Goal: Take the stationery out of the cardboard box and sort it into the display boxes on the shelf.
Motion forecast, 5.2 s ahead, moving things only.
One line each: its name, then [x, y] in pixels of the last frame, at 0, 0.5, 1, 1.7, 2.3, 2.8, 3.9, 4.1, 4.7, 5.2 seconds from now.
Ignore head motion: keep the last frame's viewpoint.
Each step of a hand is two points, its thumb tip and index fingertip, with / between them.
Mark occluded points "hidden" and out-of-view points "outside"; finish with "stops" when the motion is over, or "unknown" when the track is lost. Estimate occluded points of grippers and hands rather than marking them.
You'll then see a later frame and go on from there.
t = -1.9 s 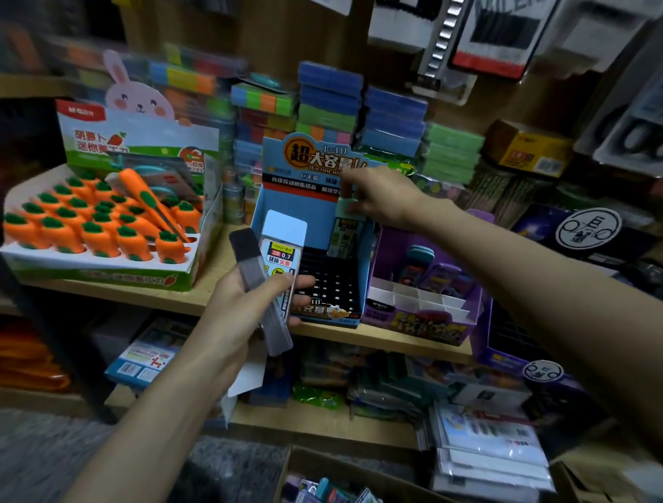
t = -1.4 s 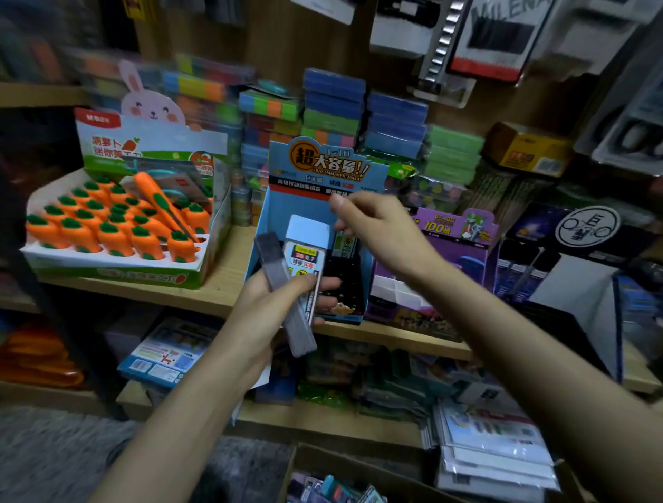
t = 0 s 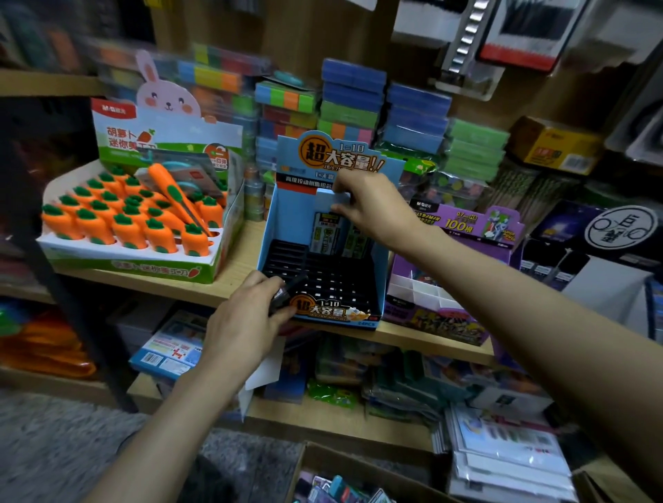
slim purple lead tube with black cap: [287, 291] [288, 265] [410, 320] [591, 284] [574, 285] stops
left hand: [295, 299]/[285, 293] [297, 279]/[292, 268] [436, 337]/[430, 325] [454, 351]/[464, 306] [452, 350]/[466, 306] [421, 466]/[423, 459] outside outside outside outside
right hand: [333, 202]/[339, 191] [340, 199]/[339, 196] [421, 304]/[429, 297] [609, 266]/[610, 253] [592, 269]/[600, 260] [582, 442]/[558, 421] outside outside outside outside

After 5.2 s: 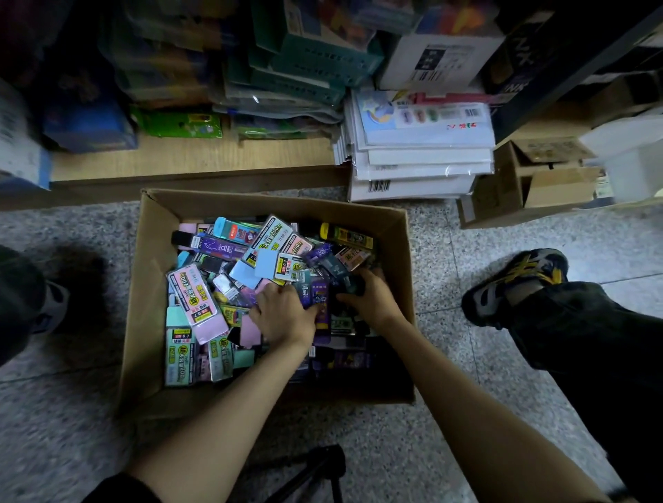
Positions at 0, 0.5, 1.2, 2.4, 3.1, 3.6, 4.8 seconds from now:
purple cartoon lead case with yellow label: [320, 303] [325, 300] [292, 301] hidden hidden hidden hidden
slim purple lead tube with teal end and black cap: [305, 290] [293, 279] [272, 259] [267, 250] hidden hidden hidden
left hand: [316, 300]/[292, 296] [334, 301]/[306, 294] [293, 260]/[286, 245] [437, 278]/[410, 191] unknown
right hand: [337, 294]/[348, 269] [342, 299]/[342, 293] [359, 278]/[357, 273] [448, 213]/[384, 221] unknown

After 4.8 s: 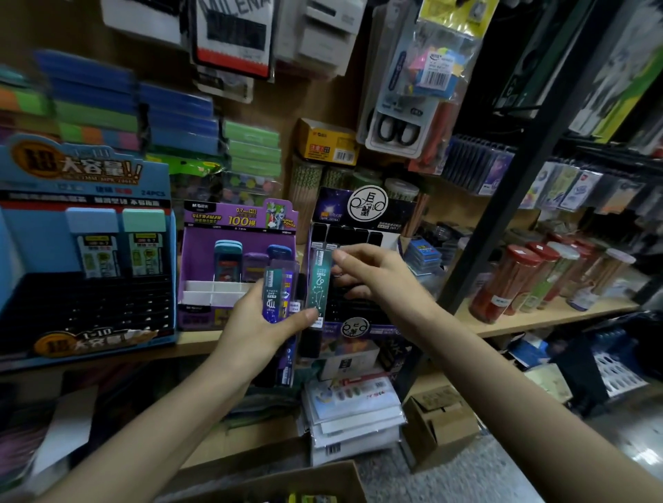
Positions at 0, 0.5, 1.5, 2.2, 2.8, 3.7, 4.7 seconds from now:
slim teal lead tube with black cap: [318, 294] [339, 288] [386, 259] [383, 260] [374, 262] stops
slim purple lead tube with black cap: [289, 355] [277, 327] [281, 331] [284, 332] [285, 342] [338, 251] [336, 257]
purple cartoon lead case with yellow label: [287, 296] [267, 282] [273, 285] [276, 286] [276, 295] [247, 307] [282, 329]
slim purple lead tube with teal end and black cap: [271, 308] [253, 292] [258, 297] [261, 298] [260, 306] [227, 294] [264, 312]
left hand: [315, 314]/[303, 286] [297, 287]/[283, 270] [299, 294]/[287, 278] [302, 295]/[290, 278] [306, 311]/[292, 281] [264, 284]/[264, 276] [302, 320]/[304, 304]
right hand: [333, 256]/[327, 258] [341, 280]/[337, 290] [390, 249]/[388, 244] [389, 249]/[393, 234] [290, 280]/[286, 292] [335, 230]/[332, 224] [289, 283]/[287, 291]

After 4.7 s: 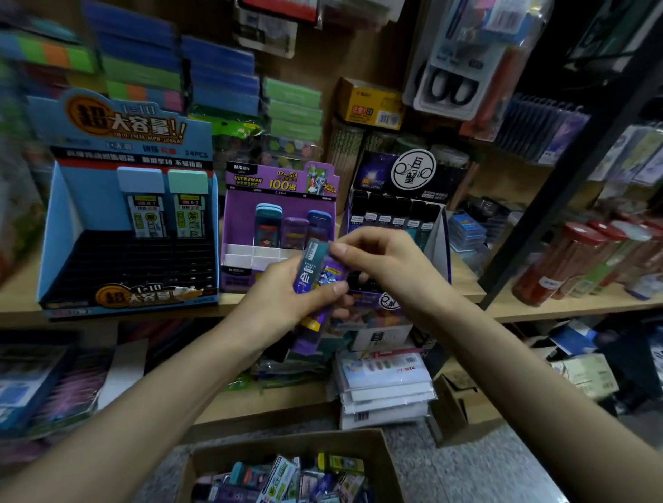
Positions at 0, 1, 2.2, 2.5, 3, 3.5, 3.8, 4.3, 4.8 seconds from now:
purple cartoon lead case with yellow label: [324, 294] [301, 271] [295, 222] stops
slim purple lead tube with teal end and black cap: [307, 276] [239, 246] [272, 231] [336, 227] [398, 213] [380, 230] [380, 234] [369, 232] [369, 232]
left hand: [344, 286]/[347, 269] [279, 236]/[274, 239] [244, 208]/[248, 209] [308, 236]/[306, 232] [324, 278]/[316, 246] [303, 273]/[313, 260] [308, 278]/[319, 253] [260, 466]/[257, 458] [277, 498]/[254, 480]
right hand: [332, 247]/[330, 256] [298, 222]/[289, 220] [326, 196]/[320, 210] [357, 229]/[357, 232] [411, 200]/[414, 198] [377, 220]/[379, 217] [375, 221]/[381, 220] [381, 417]/[376, 413] outside

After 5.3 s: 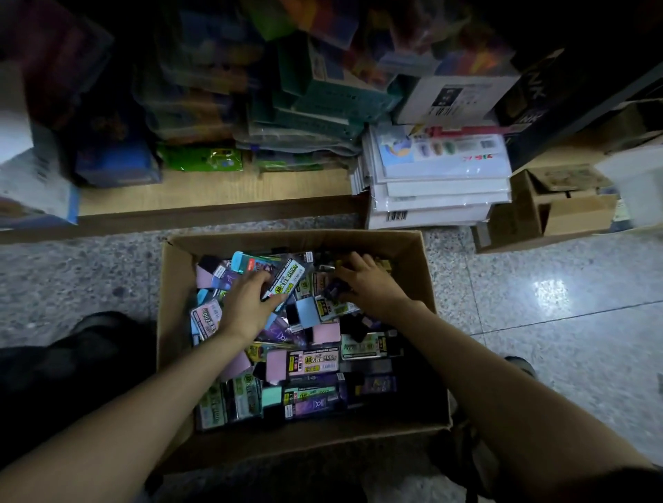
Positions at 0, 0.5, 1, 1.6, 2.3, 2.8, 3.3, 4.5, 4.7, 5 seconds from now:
slim purple lead tube with black cap: hidden hidden hidden [338, 331] [417, 277] outside hidden outside outside outside
wide lead case with light blue cap: [324, 308] [320, 304] [313, 322] [326, 325] [364, 298] hidden hidden hidden hidden hidden
wide lead case with light blue cap: [281, 289] [252, 289] [262, 313] [270, 308] [324, 321] [262, 135] hidden hidden hidden hidden
left hand: [284, 290]/[271, 280] [259, 289]/[257, 284] [271, 313]/[270, 303] [272, 300]/[263, 289] [347, 286]/[349, 270] [339, 18]/outside unknown
right hand: [338, 292]/[331, 263] [315, 319]/[335, 288] [299, 311]/[328, 302] [320, 308]/[324, 306] [414, 219]/[424, 239] unknown

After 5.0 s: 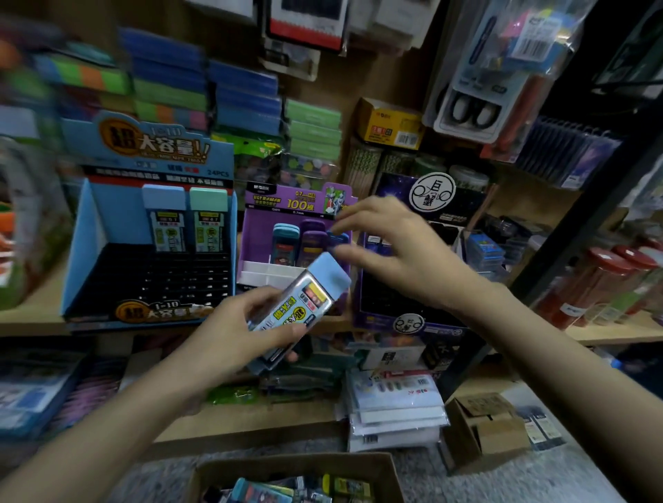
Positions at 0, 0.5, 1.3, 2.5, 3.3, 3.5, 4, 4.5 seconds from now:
wide lead case with light blue cap: [301, 306] [206, 281] [156, 221] [151, 203] [151, 203] [151, 203] [151, 203] hidden
wide lead case with light blue cap: [280, 340] [139, 293] [21, 256] [165, 220] [160, 233] [161, 234] [157, 243] hidden
left hand: [305, 332]/[307, 303] [167, 301]/[172, 273] [25, 250]/[9, 230] [101, 286]/[58, 254] [119, 297]/[89, 273] [112, 295]/[80, 270] [220, 412]/[219, 406] outside
right hand: [331, 246]/[330, 231] [229, 279]/[250, 259] [155, 218]/[160, 198] [181, 206]/[189, 198] [172, 219]/[178, 214] [170, 217]/[188, 217] [292, 428]/[296, 416] outside

